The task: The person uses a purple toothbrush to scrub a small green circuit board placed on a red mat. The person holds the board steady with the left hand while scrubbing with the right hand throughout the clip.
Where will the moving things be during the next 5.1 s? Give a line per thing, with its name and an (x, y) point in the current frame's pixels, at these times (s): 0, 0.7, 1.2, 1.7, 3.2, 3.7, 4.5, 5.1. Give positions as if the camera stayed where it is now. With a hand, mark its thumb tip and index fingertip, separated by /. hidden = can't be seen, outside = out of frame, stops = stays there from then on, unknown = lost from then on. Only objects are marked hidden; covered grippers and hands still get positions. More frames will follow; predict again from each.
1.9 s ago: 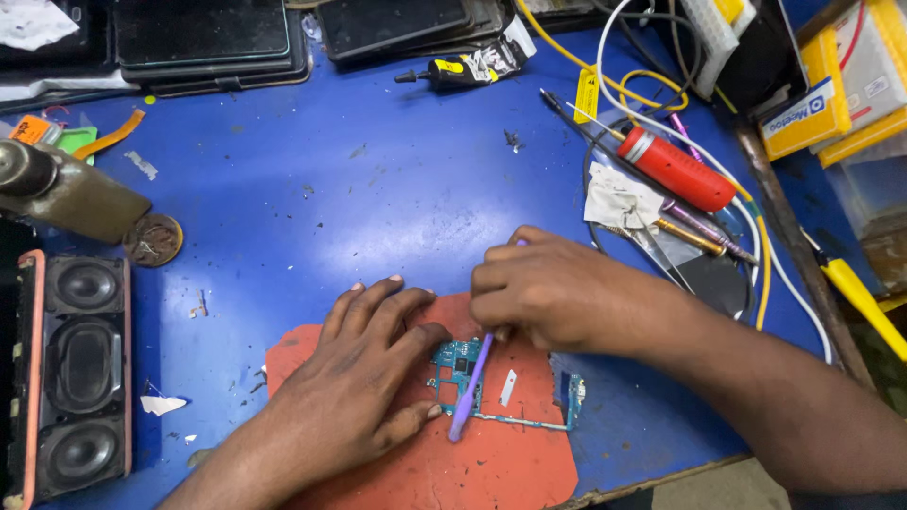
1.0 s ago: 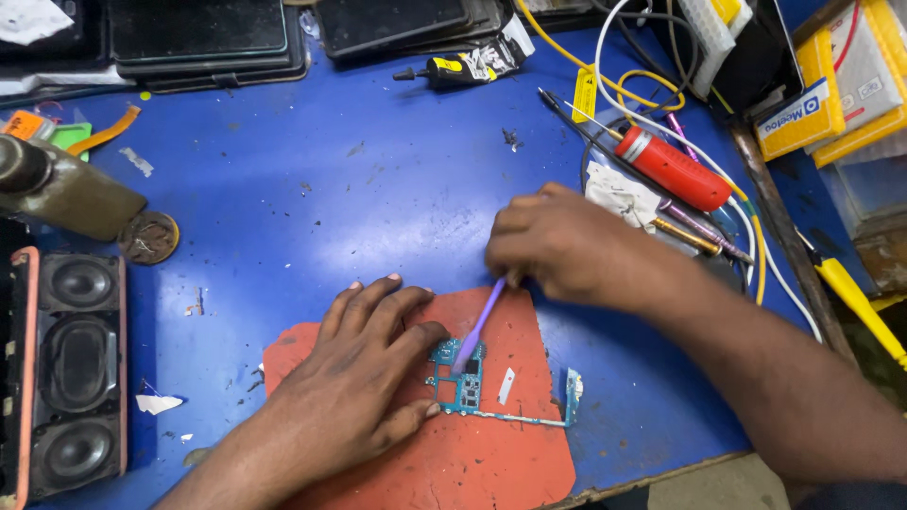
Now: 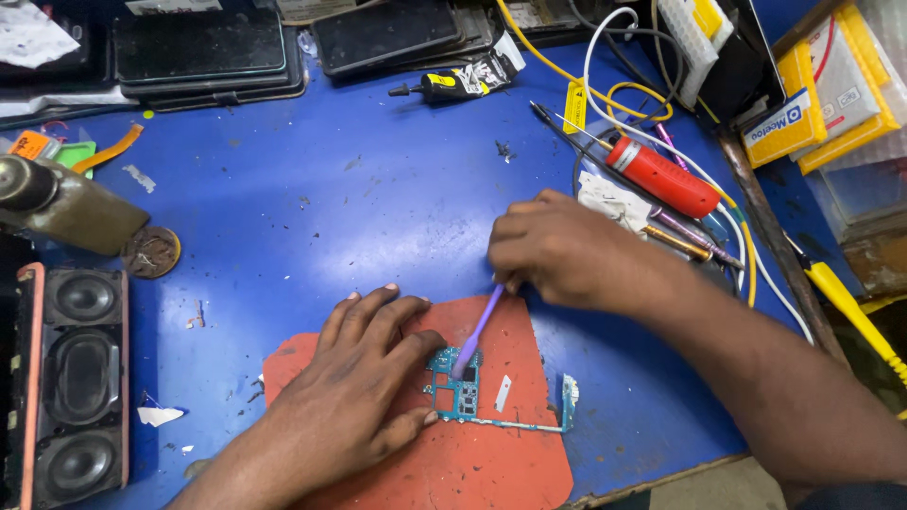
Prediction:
purple toothbrush: (499, 290) (497, 294) (482, 335) (503, 289) (496, 303) (485, 342) (498, 312) (480, 342)
right hand: (506, 291)/(509, 291) (515, 296)/(509, 296) (511, 314)/(510, 309) (508, 294)/(510, 292) (518, 300)/(508, 299) (513, 323)/(510, 319) (507, 317)/(504, 312) (505, 322)/(501, 317)

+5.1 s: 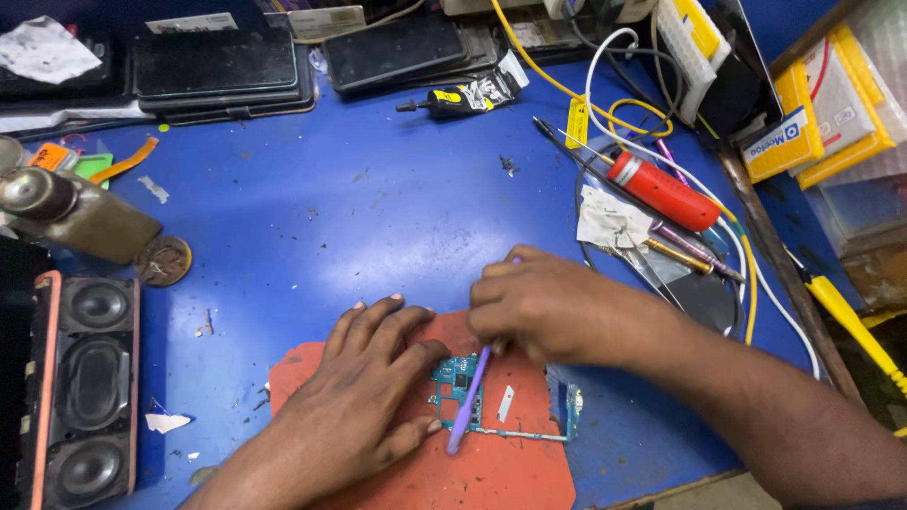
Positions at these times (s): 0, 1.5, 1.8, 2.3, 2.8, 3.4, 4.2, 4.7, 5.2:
purple toothbrush: (485, 354) (499, 301) (499, 302) (483, 341) (501, 304) (493, 318) (486, 337) (495, 304) (478, 338)
right hand: (509, 334)/(506, 329) (508, 302)/(504, 299) (507, 303)/(505, 302) (509, 326)/(506, 318) (508, 306)/(503, 303) (518, 319)/(504, 317) (501, 332)/(500, 319) (499, 305)/(497, 300) (493, 321)/(487, 317)

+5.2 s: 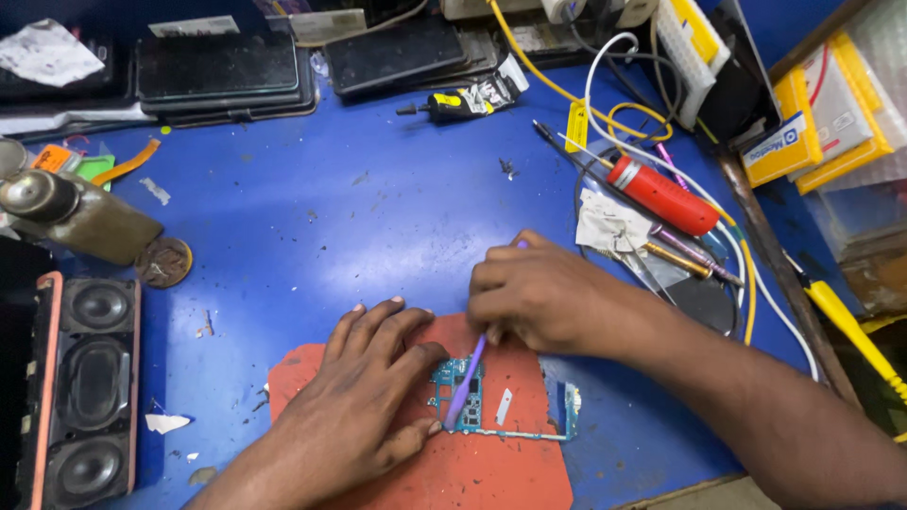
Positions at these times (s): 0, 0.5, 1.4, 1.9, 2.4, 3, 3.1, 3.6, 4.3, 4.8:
purple toothbrush: (482, 339) (500, 300) (485, 339) (499, 308) (485, 348) (489, 334) (487, 342) (502, 313) (495, 310) (482, 338)
right hand: (497, 322)/(491, 317) (507, 301)/(499, 302) (510, 334)/(495, 330) (512, 313)/(502, 312) (511, 340)/(502, 335) (512, 331)/(500, 324) (508, 338)/(498, 336) (508, 313)/(491, 316) (512, 316)/(496, 314) (500, 327)/(489, 324)

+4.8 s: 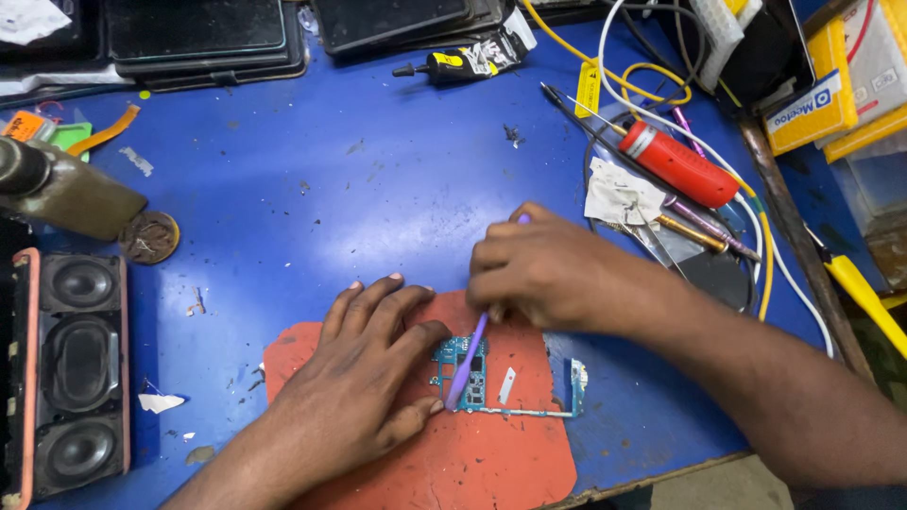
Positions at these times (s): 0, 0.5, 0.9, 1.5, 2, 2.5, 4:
purple toothbrush: (485, 315) (504, 277) (493, 287) (501, 274) (491, 294) (505, 282) (498, 307)
right hand: (503, 303)/(492, 300) (515, 279)/(505, 276) (512, 282)/(500, 279) (519, 269)/(499, 269) (517, 283)/(497, 284) (528, 281)/(502, 283) (514, 321)/(516, 292)

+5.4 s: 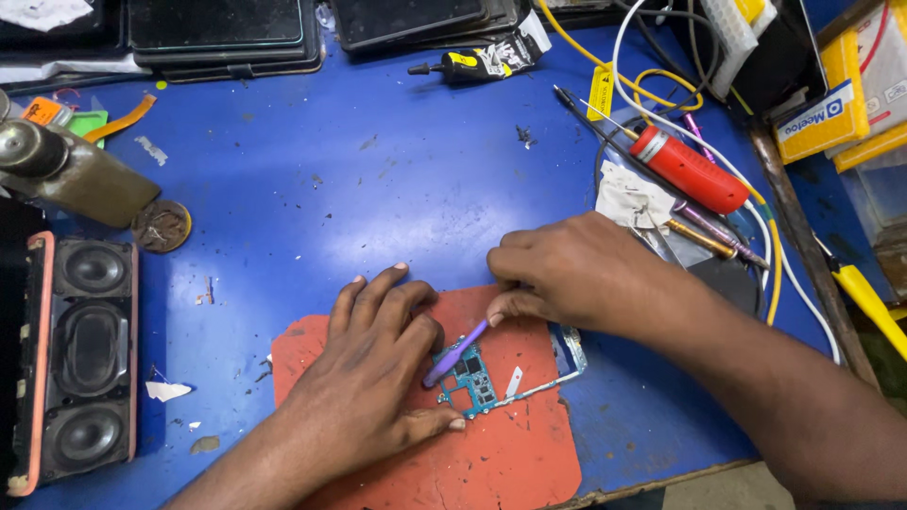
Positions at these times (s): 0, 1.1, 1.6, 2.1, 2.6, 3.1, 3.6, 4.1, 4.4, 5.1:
purple toothbrush: (495, 315) (527, 286) (504, 314) (523, 290) (500, 321) (526, 290) (498, 321) (529, 289) (519, 308) (525, 287)
right hand: (498, 312)/(525, 273) (513, 305)/(534, 265) (504, 311)/(534, 273) (515, 305)/(537, 265) (502, 313)/(528, 277) (516, 305)/(539, 270) (502, 314)/(528, 277) (515, 306)/(540, 267) (515, 322)/(534, 279) (517, 301)/(539, 264)

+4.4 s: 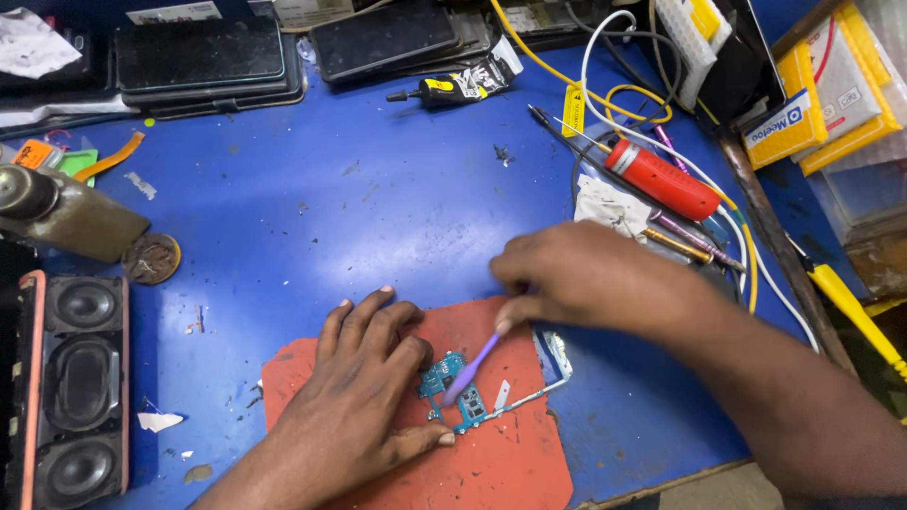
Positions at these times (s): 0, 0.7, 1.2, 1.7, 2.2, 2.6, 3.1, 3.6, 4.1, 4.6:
purple toothbrush: (503, 326) (508, 305) (487, 337) (512, 303) (484, 335) (509, 309) (497, 324) (509, 324) (501, 343) (497, 325)
right hand: (499, 340)/(516, 296) (500, 319)/(521, 281) (491, 331)/(510, 293) (498, 316)/(517, 280) (488, 327)/(511, 292) (496, 323)/(515, 285) (488, 326)/(512, 291) (507, 334)/(520, 294) (503, 340)/(527, 308) (497, 333)/(512, 307)

